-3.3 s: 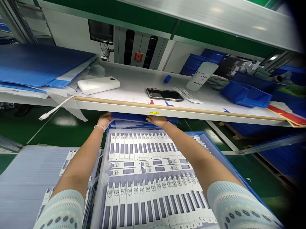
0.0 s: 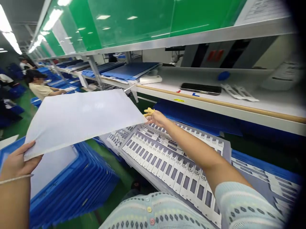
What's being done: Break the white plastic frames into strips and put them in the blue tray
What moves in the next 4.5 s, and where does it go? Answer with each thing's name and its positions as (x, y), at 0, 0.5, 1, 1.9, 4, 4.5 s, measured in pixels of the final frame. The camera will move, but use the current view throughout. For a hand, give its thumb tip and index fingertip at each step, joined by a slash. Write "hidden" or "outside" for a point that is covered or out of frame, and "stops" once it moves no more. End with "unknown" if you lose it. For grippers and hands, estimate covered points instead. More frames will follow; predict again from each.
stiff translucent plastic divider sheet: (84, 119) (56, 150) outside outside (68, 146) (68, 146)
thin white foam sheet: hidden (110, 156) (38, 183) (45, 175) (159, 134) (170, 145)
left hand: (39, 145)/(41, 138) outside/(25, 226) (2, 209)/(29, 192) (52, 187)/(60, 183) (128, 122)/(129, 121) (136, 127)/(135, 126)
right hand: (146, 110)/(145, 113) (96, 131)/(97, 126) (57, 149)/(60, 146) (44, 139)/(46, 137) (273, 159)/(265, 151) (236, 155)/(237, 155)

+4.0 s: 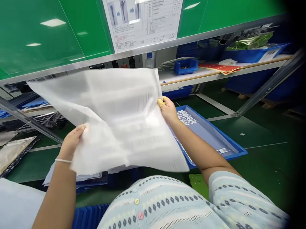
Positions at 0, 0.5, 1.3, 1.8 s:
thin white foam sheet: (117, 121) (133, 131) (134, 135) (135, 136)
left hand: (90, 126)/(91, 127) (102, 136)/(100, 137) (99, 146)/(97, 146) (82, 167)/(73, 160)
right hand: (157, 100)/(155, 100) (159, 112)/(159, 112) (163, 123)/(164, 119) (164, 122)/(165, 117)

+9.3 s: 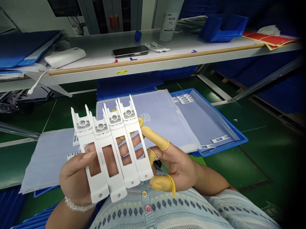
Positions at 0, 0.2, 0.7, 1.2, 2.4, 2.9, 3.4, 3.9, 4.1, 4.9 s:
pair of white plastic frames: (129, 141) (113, 141) (88, 139) (99, 109) (81, 105) (81, 105) (81, 105) (81, 105) (81, 105) (101, 110)
pair of white plastic frames: (107, 152) (84, 154) (75, 147) (81, 133) (70, 132) (67, 135) (68, 136) (76, 127) (82, 124) (110, 109)
right hand: (154, 188)/(141, 129) (141, 187)/(132, 129) (107, 168)/(109, 156) (103, 125)/(101, 118) (90, 138)/(96, 139) (83, 164)/(102, 163) (83, 167)/(105, 166) (92, 147)/(86, 145) (98, 142)/(91, 137) (114, 121)/(110, 115)

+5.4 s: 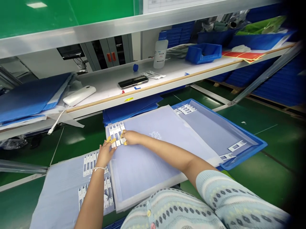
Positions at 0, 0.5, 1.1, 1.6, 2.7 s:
left hand: (116, 147)/(114, 141) (120, 145)/(118, 139) (122, 144)/(119, 138) (121, 145)/(117, 137) (119, 145)/(117, 140)
right hand: (124, 145)/(122, 139) (126, 143)/(121, 137) (127, 142)/(126, 137) (124, 143)/(123, 137) (130, 137)/(128, 135)

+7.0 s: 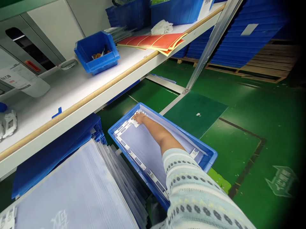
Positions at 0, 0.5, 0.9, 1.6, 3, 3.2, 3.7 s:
bunch of white plastic frames: (138, 118) (137, 117) (134, 121) outside hidden hidden hidden
right hand: (134, 122)/(133, 119) (135, 121)/(134, 118) (136, 123)/(135, 120) outside unknown

